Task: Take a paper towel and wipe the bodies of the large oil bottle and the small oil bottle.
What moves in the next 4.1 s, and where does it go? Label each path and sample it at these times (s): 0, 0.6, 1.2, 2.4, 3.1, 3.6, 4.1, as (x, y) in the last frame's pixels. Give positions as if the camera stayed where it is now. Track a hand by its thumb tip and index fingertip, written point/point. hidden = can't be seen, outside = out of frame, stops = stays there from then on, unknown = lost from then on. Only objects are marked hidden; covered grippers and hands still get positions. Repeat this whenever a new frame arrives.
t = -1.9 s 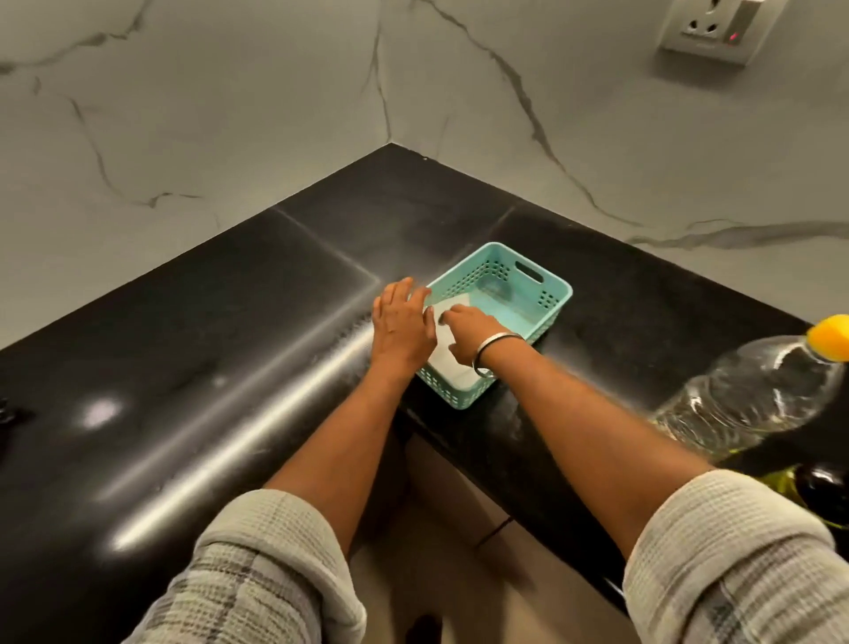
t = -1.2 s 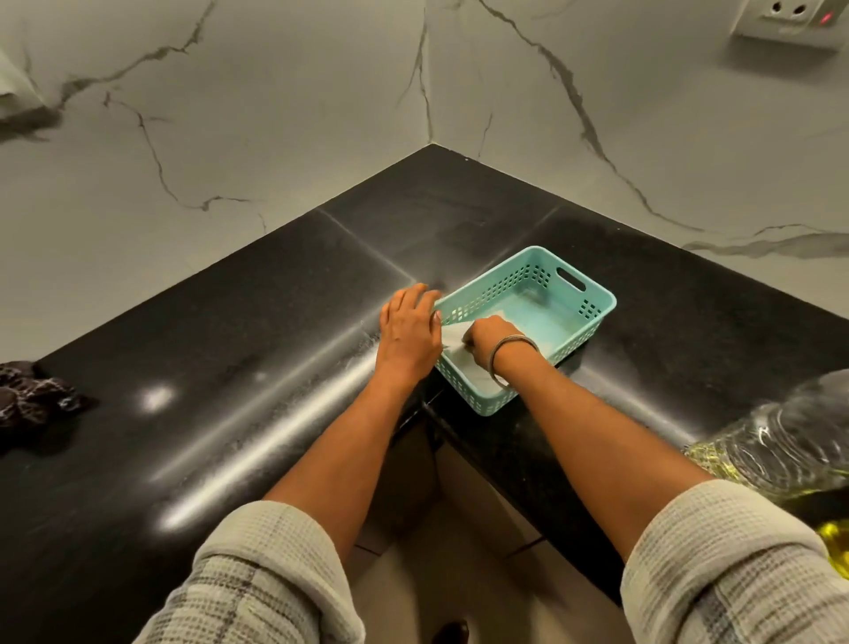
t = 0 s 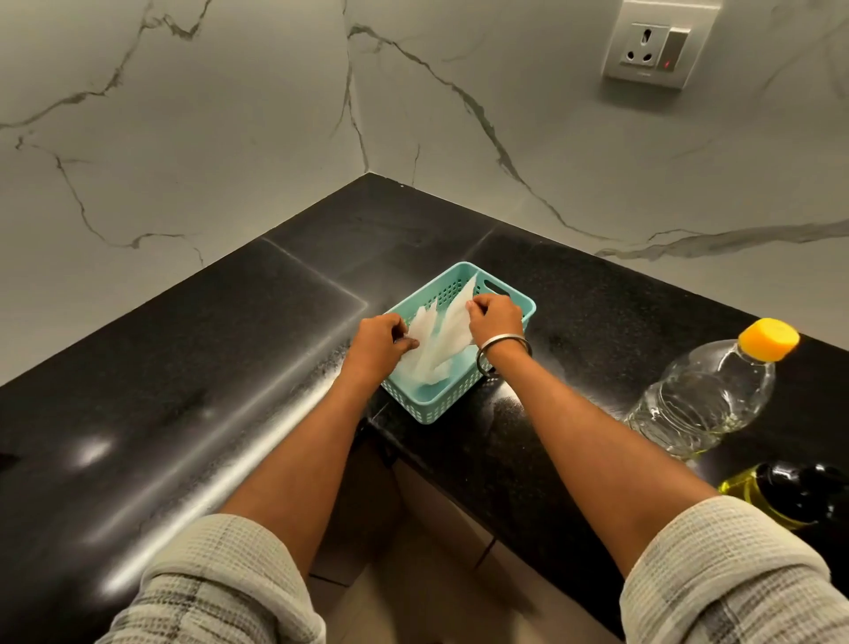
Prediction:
white paper towel: (454, 324) (537, 269) (722, 174) (799, 413) (786, 358) (795, 343) (815, 356)
white paper towel: (421, 345) (479, 365) (504, 405) stops
large clear oil bottle with yellow cap: (703, 396) (703, 396) (703, 396) (705, 413) (719, 411) (723, 382) (720, 410)
left hand: (413, 344)/(403, 341) (468, 300)/(453, 306) (586, 332)/(580, 324) (755, 445)/(709, 365) (773, 425)/(733, 313) (808, 416)/(799, 325) (816, 435)/(767, 327)
right hand: (471, 301)/(465, 309) (559, 224)/(558, 243) (789, 141)/(795, 128) outside/(801, 402) (841, 345)/(779, 327) (827, 343)/(830, 311) outside/(775, 323)

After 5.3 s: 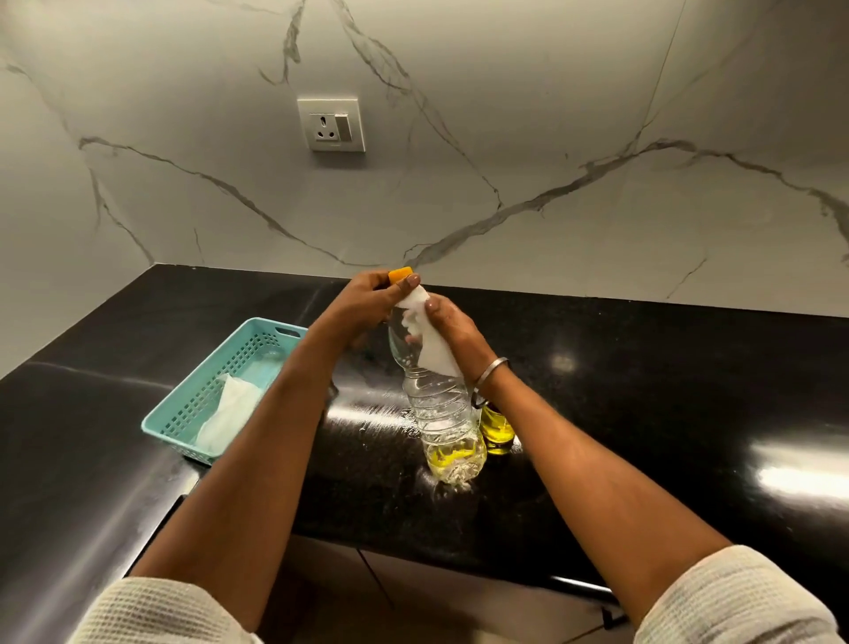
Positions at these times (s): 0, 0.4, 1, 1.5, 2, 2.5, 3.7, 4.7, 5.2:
white paper towel: (428, 335) (424, 335) (435, 363) (392, 343) (387, 357) (420, 389) (431, 376) (431, 366) (419, 415)
large clear oil bottle with yellow cap: (432, 378) (427, 388) (428, 376) (385, 340) (366, 335) (367, 333) (366, 289) (386, 296) (398, 284)
left hand: (415, 278)/(418, 290) (391, 272)/(412, 286) (367, 261)/(389, 273) (348, 248)/(352, 259) (320, 240)/(327, 252) (303, 227)/(322, 244) (277, 212)/(289, 223) (343, 208)/(341, 222) (378, 211)/(368, 220)
right hand: (415, 304)/(411, 302) (430, 312)/(409, 323) (432, 370)/(432, 368) (382, 342)/(398, 321) (373, 372)/(400, 334) (417, 356)/(379, 389) (441, 350)/(410, 346) (447, 356)/(432, 341) (427, 391)/(419, 386)

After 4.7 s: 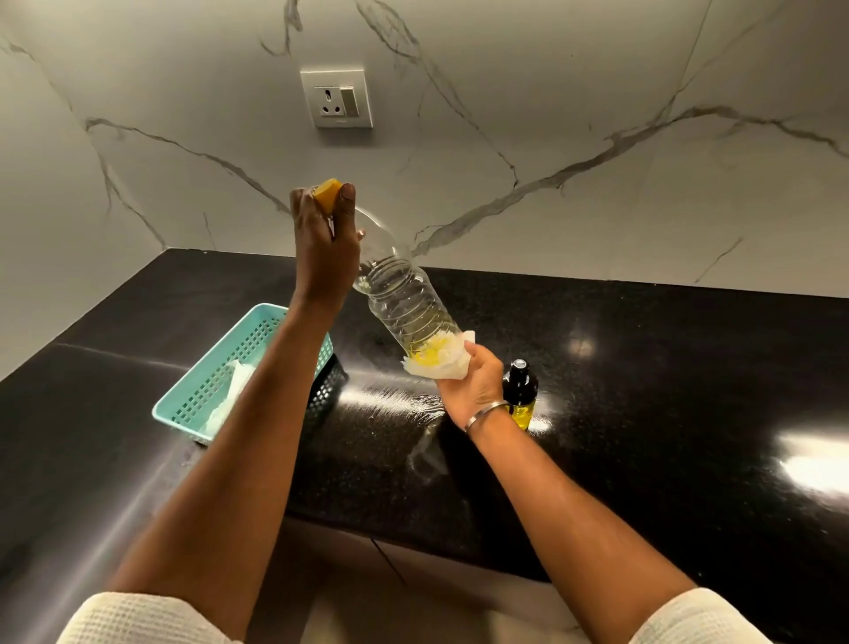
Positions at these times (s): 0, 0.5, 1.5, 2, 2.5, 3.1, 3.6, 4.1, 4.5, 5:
white paper towel: (440, 356) (429, 405) (441, 427) (437, 427) (467, 349) (599, 357) (544, 405) (544, 403) (545, 379) (541, 347)
large clear oil bottle with yellow cap: (393, 283) (407, 269) (447, 280) stops
small oil bottle with black cap: (519, 394) (519, 394) (519, 394) (519, 394) (519, 394) (523, 401) (524, 390) (533, 380) (535, 351) (528, 336)
left hand: (345, 188)/(342, 204) (384, 191)/(374, 201) (455, 211)/(436, 213) (465, 234)/(433, 214) (374, 275)/(365, 273) (538, 429)/(502, 381) (536, 420)/(519, 395) (542, 424)/(531, 386) (538, 392)/(512, 342) (541, 387)/(518, 329)
right hand: (457, 345)/(442, 330) (437, 381)/(428, 376) (445, 410)/(430, 400) (444, 412)/(428, 397) (469, 333)/(459, 316) (628, 347)/(629, 319) (559, 385)/(558, 365) (546, 389)/(529, 377) (551, 362)/(534, 347) (547, 338)/(532, 325)

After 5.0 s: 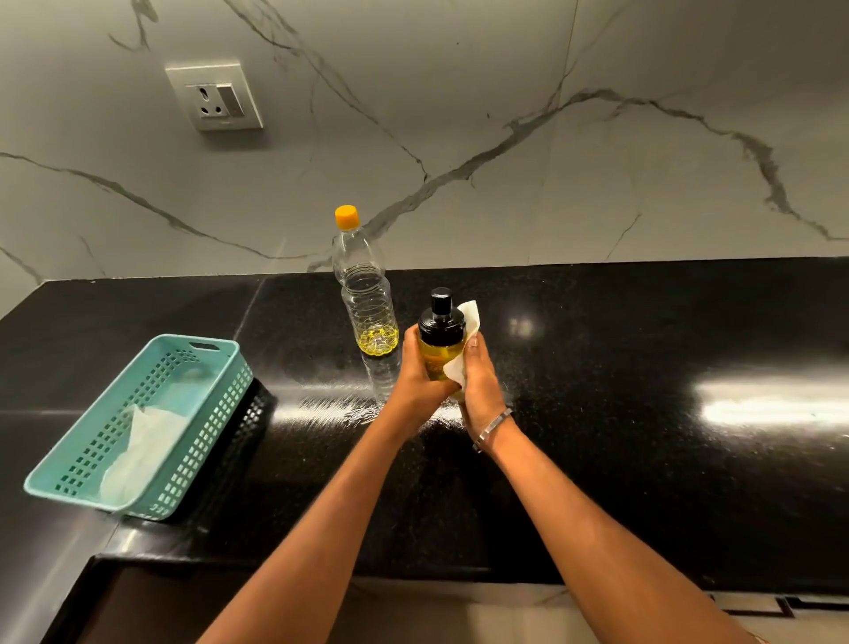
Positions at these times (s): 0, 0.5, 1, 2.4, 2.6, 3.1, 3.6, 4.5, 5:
white paper towel: (463, 345) (478, 340) (470, 344) (474, 370) (475, 365) (477, 361) (464, 383) (459, 372) (464, 363)
small oil bottle with black cap: (442, 340) (454, 338) (449, 335) (451, 335) (448, 333) (447, 329) (452, 317) (443, 322) (434, 320)
left hand: (467, 387)/(439, 330) (469, 374)/(435, 319) (465, 375)/(443, 317) (476, 355)/(454, 307) (473, 350)/(445, 297) (473, 345)/(442, 289) (480, 325)/(452, 281) (472, 337)/(449, 312) (467, 333)/(444, 307)
right hand: (467, 336)/(452, 324) (483, 331)/(457, 324) (475, 330)/(451, 325) (471, 321)/(434, 322) (469, 319)/(433, 320) (462, 318)/(430, 323) (474, 324)/(429, 324) (467, 338)/(448, 330) (477, 345)/(462, 335)

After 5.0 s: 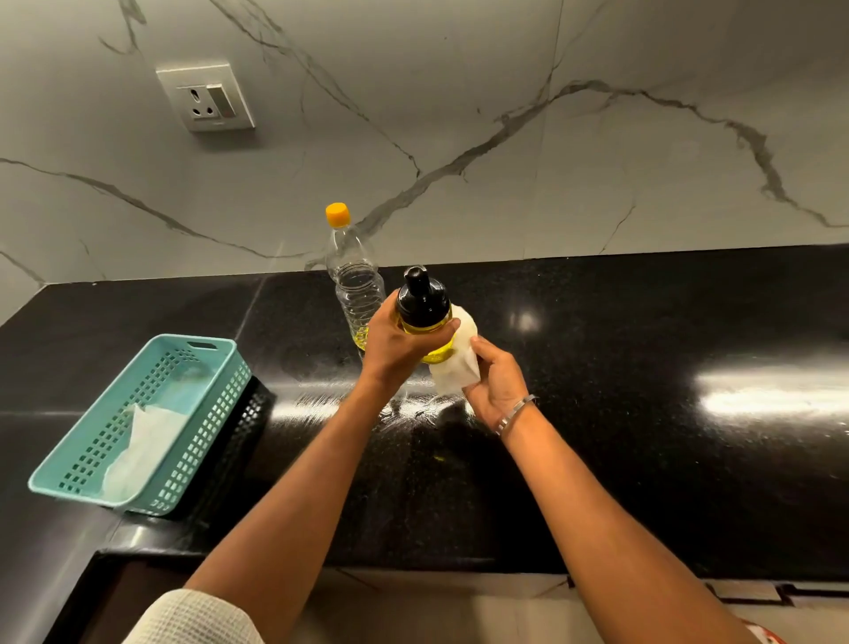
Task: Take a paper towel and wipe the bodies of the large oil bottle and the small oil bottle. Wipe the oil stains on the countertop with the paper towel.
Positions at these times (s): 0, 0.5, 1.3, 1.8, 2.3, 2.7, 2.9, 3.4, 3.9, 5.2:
white paper towel: (456, 357) (470, 368) (505, 368) (499, 367) (488, 363) (462, 354) (436, 354) (409, 385) (357, 400) (324, 424)
left hand: (457, 327)/(435, 302) (462, 322)/(441, 302) (462, 310)/(437, 299) (466, 314)/(440, 301) (469, 325)/(415, 301) (421, 361)/(400, 328) (391, 386)/(378, 351) (295, 423)/(283, 390) (283, 423)/(272, 391) (261, 438)/(256, 405)
right hand: (469, 339)/(454, 329) (479, 358)/(470, 353) (518, 361)/(511, 352) (511, 364)/(502, 349) (501, 363)/(490, 345) (473, 365)/(459, 351) (441, 364)/(435, 360) (422, 397)/(410, 377) (370, 399)/(363, 390) (300, 456)/(316, 416)

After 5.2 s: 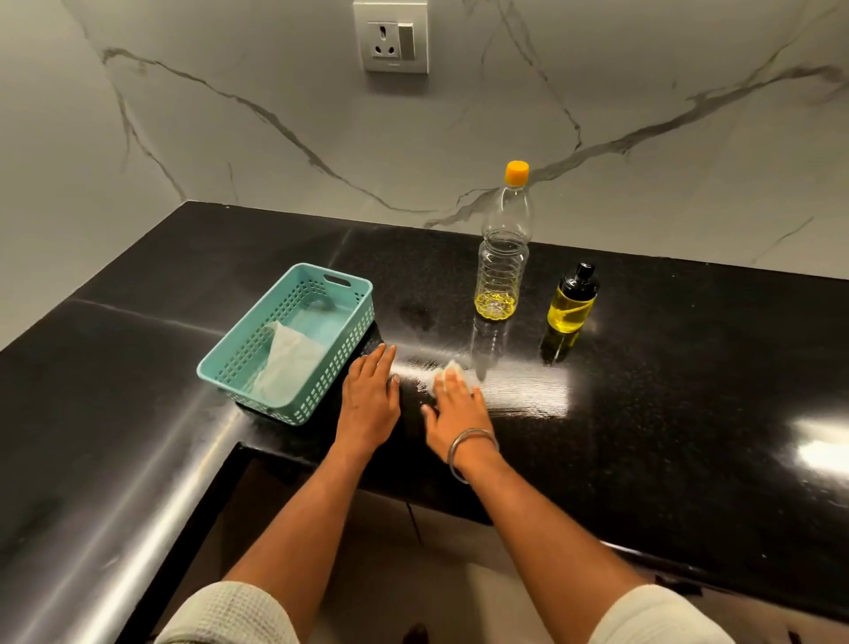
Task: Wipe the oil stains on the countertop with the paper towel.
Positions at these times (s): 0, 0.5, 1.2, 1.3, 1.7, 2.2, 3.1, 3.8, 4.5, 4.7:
white paper towel: (450, 378) (433, 407) (579, 420) (524, 421) (426, 470) (514, 376) (430, 303) (464, 355) (507, 420) (420, 473)
left hand: (393, 378)/(390, 346) (412, 376)/(407, 349) (432, 413)/(427, 382) (414, 415)/(408, 384) (385, 409)/(378, 380) (382, 401)/(376, 371) (375, 378)/(373, 348) (375, 368)/(373, 341) (412, 390)/(406, 360) (427, 390)/(422, 358)
right hand: (425, 403)/(440, 369) (416, 441)/(427, 400) (539, 442)/(570, 409) (491, 447)/(519, 410) (443, 497)/(422, 484) (526, 387)/(520, 387) (434, 326)/(429, 308) (379, 387)/(377, 383) (508, 433)/(502, 424) (422, 546)/(425, 513)

